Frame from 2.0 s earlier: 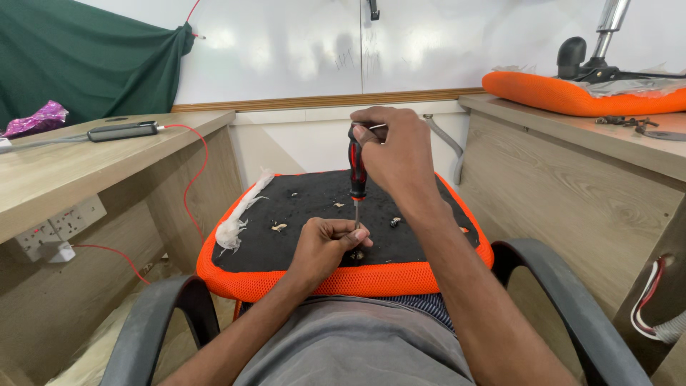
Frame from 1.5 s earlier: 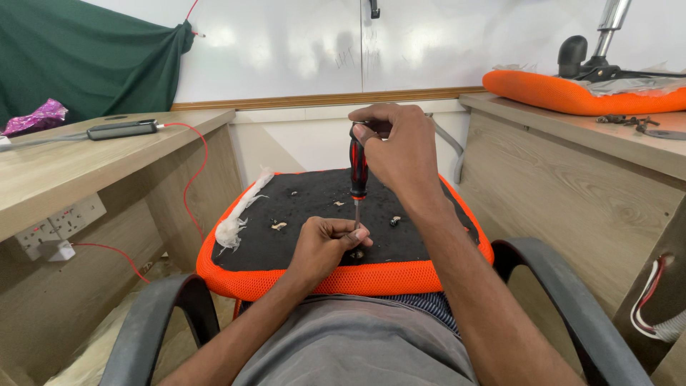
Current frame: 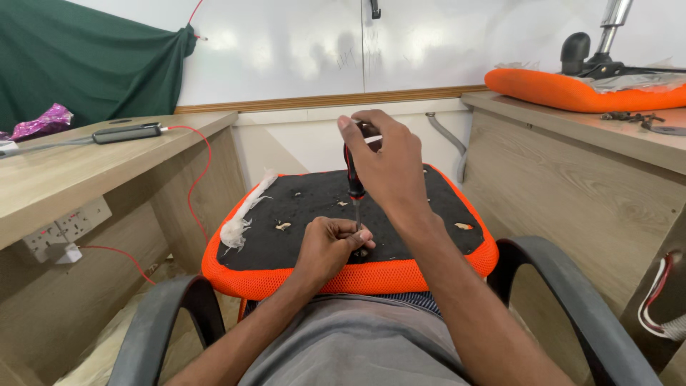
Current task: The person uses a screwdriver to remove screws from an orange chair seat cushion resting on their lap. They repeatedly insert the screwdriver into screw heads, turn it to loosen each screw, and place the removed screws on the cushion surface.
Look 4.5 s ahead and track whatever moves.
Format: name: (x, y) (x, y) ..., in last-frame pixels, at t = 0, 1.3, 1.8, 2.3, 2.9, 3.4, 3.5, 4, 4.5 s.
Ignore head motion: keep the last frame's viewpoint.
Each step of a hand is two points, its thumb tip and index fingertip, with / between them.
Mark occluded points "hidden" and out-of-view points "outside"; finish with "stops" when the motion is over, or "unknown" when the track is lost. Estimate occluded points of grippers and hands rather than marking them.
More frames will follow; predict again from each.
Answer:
left hand: (368, 232)/(371, 238) (364, 230)/(370, 233) (362, 222)/(372, 226) (364, 225)/(372, 226) (366, 227)/(372, 224) (368, 228)/(372, 229) (368, 229)/(372, 230) (369, 230)/(372, 232) (368, 230)/(370, 238)
right hand: (345, 123)/(354, 124) (355, 111)/(340, 117) (347, 119)/(337, 120) (336, 122)/(348, 115) (345, 124)/(352, 118) (354, 120)/(369, 120) (361, 121)/(370, 121) (362, 122)/(357, 118) (353, 118)/(349, 104)

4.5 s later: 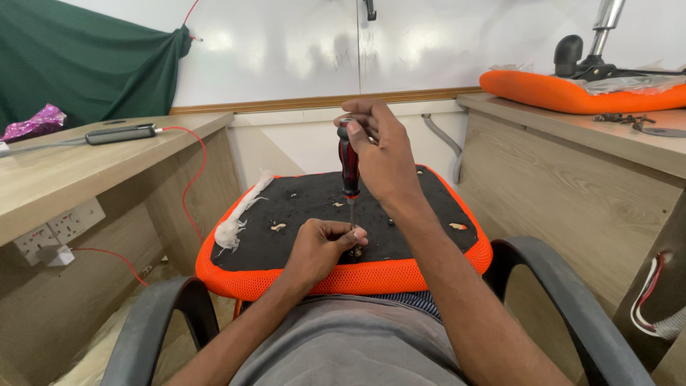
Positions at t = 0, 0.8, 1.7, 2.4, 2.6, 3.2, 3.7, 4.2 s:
right hand: (347, 119)/(342, 106) (358, 119)/(349, 113) (358, 140)/(344, 131) (350, 118)/(349, 111) (345, 124)/(358, 116) (359, 118)/(361, 109) (361, 118)/(354, 112) (348, 122)/(344, 117)

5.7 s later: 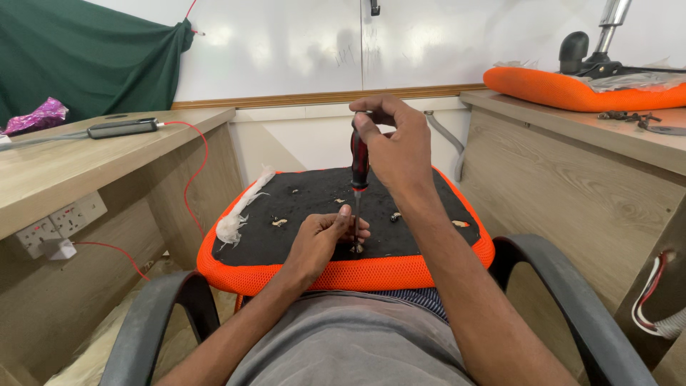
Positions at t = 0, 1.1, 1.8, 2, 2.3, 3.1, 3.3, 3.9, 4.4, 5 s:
red and black screwdriver: (359, 173) (356, 174) (361, 177) (356, 179) (357, 178) (359, 179) (358, 180) (365, 180) (420, 162) (389, 208)
dark metal screw: (356, 243) (356, 243) (355, 246) (356, 247) (357, 247) (355, 247) (355, 248) (358, 247) (408, 236) (382, 222)
left hand: (346, 206)/(363, 231) (351, 208)/(365, 230) (350, 212)/(365, 232) (351, 213)/(365, 233) (356, 220)/(366, 234) (354, 215)/(366, 236) (352, 214)/(365, 236) (360, 239)/(366, 235) (348, 238)/(349, 221) (378, 204)/(372, 207)
right hand: (361, 120)/(357, 111) (346, 119)/(350, 111) (366, 118)/(359, 104) (343, 129)/(351, 112) (353, 127)/(354, 111) (362, 121)/(351, 108) (348, 131)/(352, 116) (358, 137)/(365, 113) (420, 98)/(426, 73) (392, 181)/(411, 177)

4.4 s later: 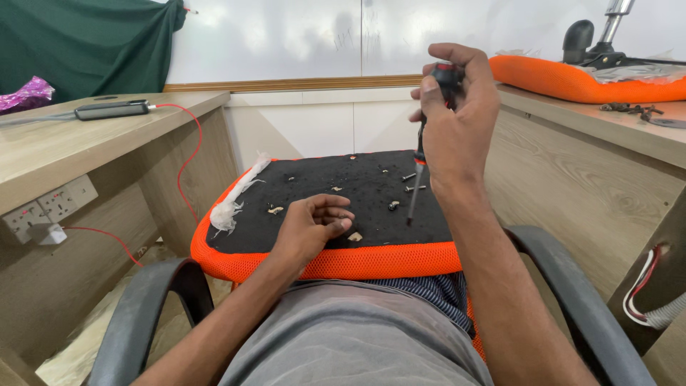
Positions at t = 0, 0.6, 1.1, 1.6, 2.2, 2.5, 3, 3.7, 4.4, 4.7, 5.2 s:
red and black screwdriver: (423, 145) (389, 193) (365, 213) (358, 209) (367, 216) (360, 216) (357, 218) (398, 166) (469, 190) (471, 195) (477, 176)
dark metal screw: (409, 221) (385, 208) (369, 199) (353, 181) (410, 195) (411, 192) (418, 183) stops
left hand: (347, 223)/(348, 206) (379, 188)/(372, 192) (355, 194)/(349, 203) (347, 175)/(347, 190) (359, 223)/(358, 211) (350, 221)/(350, 208) (343, 222)/(349, 210) (284, 178)/(279, 169) (232, 222)/(210, 209) (237, 224)/(209, 210) (252, 219)/(226, 224)
right hand: (425, 78)/(432, 51) (392, 166)/(412, 163) (370, 200)/(375, 194) (355, 183)/(351, 179) (414, 205)/(413, 198) (413, 206)/(413, 198) (357, 204)/(358, 201) (414, 177)/(414, 169) (472, 186)/(480, 207) (469, 188)/(473, 210) (477, 172)/(483, 186)

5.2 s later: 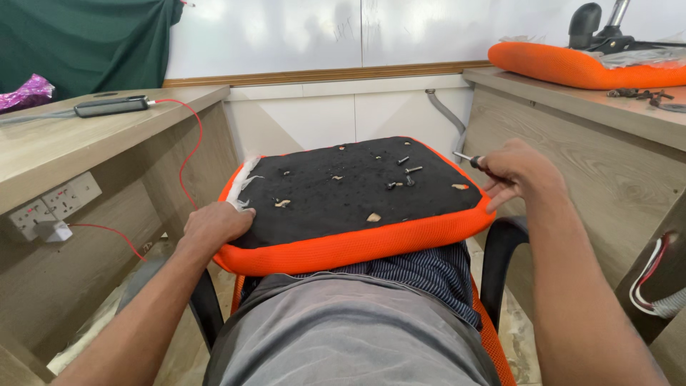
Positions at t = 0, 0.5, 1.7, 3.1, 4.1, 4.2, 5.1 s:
red and black screwdriver: (480, 164) (479, 149) (447, 165) (411, 151) (389, 150) (387, 150) (394, 155)
orange seat cushion with black underside: (348, 195) (355, 191) (375, 188) (344, 201) stops
dark metal screw: (281, 202) (281, 202) (281, 202) (281, 202) (379, 216) stops
left hand: (252, 213)/(226, 219) (286, 227)/(275, 250) (291, 242)/(309, 205) (335, 227)/(336, 225) (387, 201)/(387, 190) (386, 199)/(385, 190) (373, 216)/(380, 205)
right hand: (480, 160)/(486, 174) (475, 155)/(484, 168) (445, 176)/(456, 178) (414, 164)/(420, 153) (373, 114)/(381, 121) (369, 114)/(379, 119) (382, 111)/(388, 115)

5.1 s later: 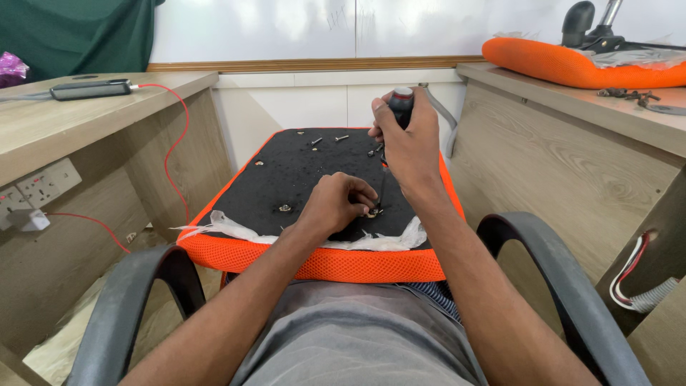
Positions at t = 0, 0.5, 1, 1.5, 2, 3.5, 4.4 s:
red and black screwdriver: (389, 147) (386, 150) (389, 150) (389, 151) (405, 154) (384, 144) (392, 142)
left hand: (364, 210)/(371, 198) (364, 211)/(371, 198) (365, 211)/(371, 197) (365, 211)/(371, 199) (368, 212)/(371, 200) (373, 211)/(374, 202) (377, 204)/(371, 197)
right hand: (377, 100)/(384, 105) (377, 105)/(381, 110) (380, 104)/(385, 108) (381, 105)/(386, 111) (404, 101)/(417, 113) (351, 109)/(375, 116) (383, 129)/(372, 139)

